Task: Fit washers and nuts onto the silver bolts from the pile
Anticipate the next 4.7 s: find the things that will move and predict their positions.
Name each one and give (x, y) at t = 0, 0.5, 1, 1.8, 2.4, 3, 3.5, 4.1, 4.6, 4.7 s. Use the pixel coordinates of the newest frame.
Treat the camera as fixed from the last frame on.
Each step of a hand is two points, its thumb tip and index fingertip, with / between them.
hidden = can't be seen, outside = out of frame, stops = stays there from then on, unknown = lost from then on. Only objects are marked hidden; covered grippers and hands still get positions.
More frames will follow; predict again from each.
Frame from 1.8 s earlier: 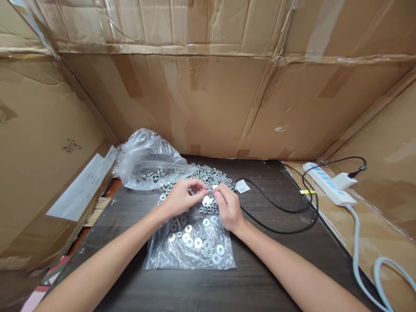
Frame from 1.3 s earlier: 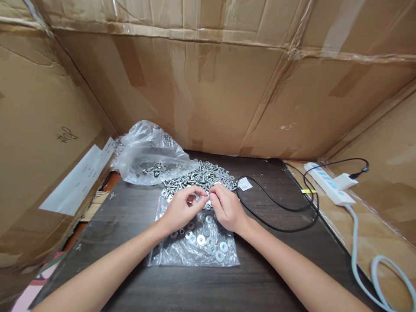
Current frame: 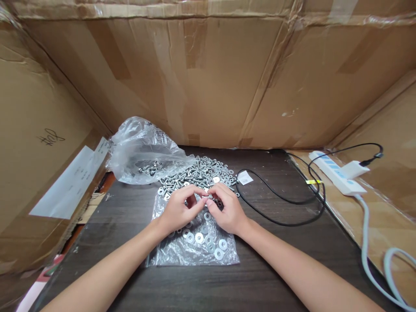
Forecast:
left hand: (205, 198)/(206, 197) (205, 201)/(207, 201) (207, 199)/(209, 197) (210, 202)/(215, 200) (212, 202)/(212, 200) (209, 198)/(213, 196) (211, 200)/(211, 200) (207, 202)/(214, 201) (208, 195)/(206, 198) (210, 198)/(207, 201)
right hand: (209, 199)/(208, 200) (209, 197)/(213, 209) (209, 198)/(209, 199) (214, 189)/(216, 210) (215, 194)/(218, 208) (213, 187)/(215, 207) (210, 195)/(214, 204) (212, 190)/(216, 210) (212, 199)/(214, 200) (211, 203)/(213, 202)

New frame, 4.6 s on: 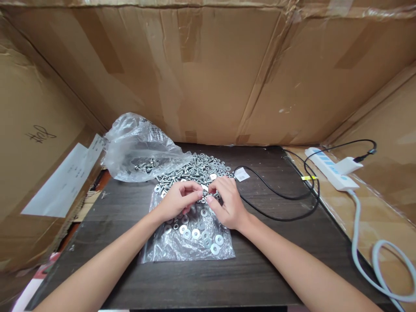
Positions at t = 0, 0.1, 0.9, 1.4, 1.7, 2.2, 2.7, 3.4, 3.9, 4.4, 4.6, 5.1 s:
left hand: (204, 192)/(202, 195) (206, 195)/(203, 198) (203, 201)/(209, 197) (205, 193)/(206, 192) (207, 200)/(200, 207) (206, 200)/(208, 201) (205, 202)/(210, 198) (206, 197)/(204, 200) (206, 202)/(206, 202) (204, 203)/(211, 202) (202, 202)/(210, 201) (202, 192)/(201, 192)
right hand: (208, 197)/(210, 197) (206, 200)/(209, 199) (209, 189)/(213, 210) (211, 187)/(212, 203) (205, 203)/(208, 202) (208, 195)/(216, 208) (211, 190)/(212, 212) (206, 199)/(207, 198) (206, 196)/(212, 209) (210, 190)/(214, 210) (208, 189)/(212, 209) (212, 189)/(214, 199)

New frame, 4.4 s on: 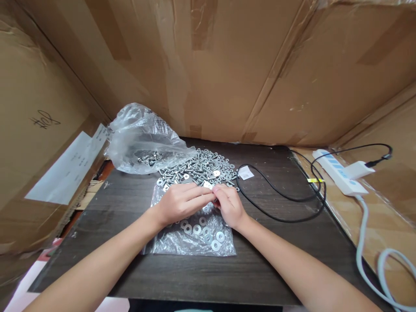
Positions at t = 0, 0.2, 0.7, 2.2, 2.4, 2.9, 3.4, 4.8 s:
left hand: (208, 199)/(215, 198) (206, 198)/(214, 198) (206, 187)/(204, 188) (207, 190)/(208, 189) (208, 195)/(209, 194) (207, 196)/(213, 195) (206, 189)/(210, 188) (208, 190)/(209, 188)
right hand: (214, 186)/(217, 207) (212, 185)/(215, 205) (217, 185)/(218, 196) (213, 189)/(215, 191) (210, 197)/(212, 196) (215, 187)/(216, 202) (213, 187)/(211, 191) (213, 186)/(219, 201)

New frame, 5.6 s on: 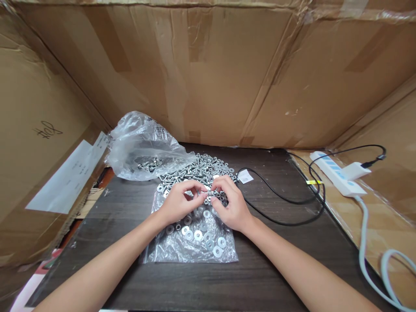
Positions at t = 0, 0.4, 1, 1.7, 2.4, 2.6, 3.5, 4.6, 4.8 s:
left hand: (206, 195)/(206, 193) (206, 197)/(207, 194) (206, 196)/(207, 194) (206, 198)/(208, 196) (207, 196)/(209, 195) (206, 195)/(208, 194) (208, 202)/(212, 200) (209, 203)/(213, 201) (208, 196)/(209, 194)
right hand: (214, 197)/(212, 193) (213, 195)/(215, 201) (213, 200)/(211, 191) (210, 198)/(211, 197) (217, 191)/(216, 203) (213, 193)/(214, 202) (213, 190)/(219, 209) (213, 192)/(218, 212) (211, 196)/(211, 201)

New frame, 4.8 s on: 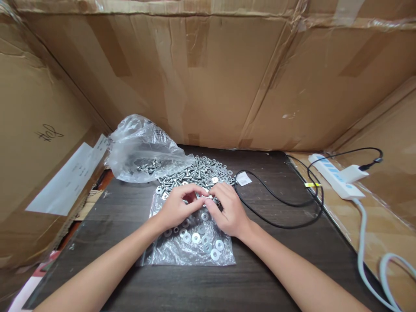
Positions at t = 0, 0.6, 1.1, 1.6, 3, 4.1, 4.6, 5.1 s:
right hand: (208, 198)/(209, 203) (208, 199)/(210, 204) (211, 194)/(215, 211) (210, 192)/(217, 213) (211, 195)/(214, 210) (206, 202)/(207, 201) (212, 191)/(216, 212) (211, 190)/(215, 210)

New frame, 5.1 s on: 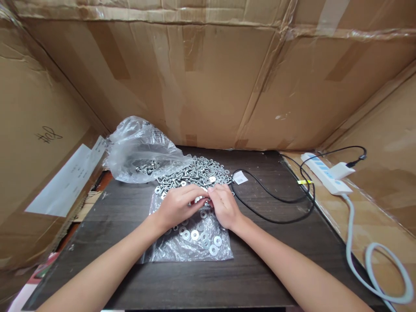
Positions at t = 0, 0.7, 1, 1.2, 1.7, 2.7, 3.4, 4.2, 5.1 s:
left hand: (204, 198)/(208, 197) (210, 189)/(210, 187) (210, 194)/(213, 192) (208, 193)/(213, 192) (212, 191)/(211, 190) (207, 194)/(212, 192) (209, 193)/(211, 192) (209, 189)/(210, 187) (208, 195)/(212, 194)
right hand: (209, 188)/(213, 208) (213, 184)/(212, 192) (213, 183)/(217, 200) (212, 183)/(216, 200) (211, 191)/(212, 192) (211, 183)/(213, 199) (213, 188)/(214, 201) (209, 191)/(209, 190) (210, 184)/(214, 203)

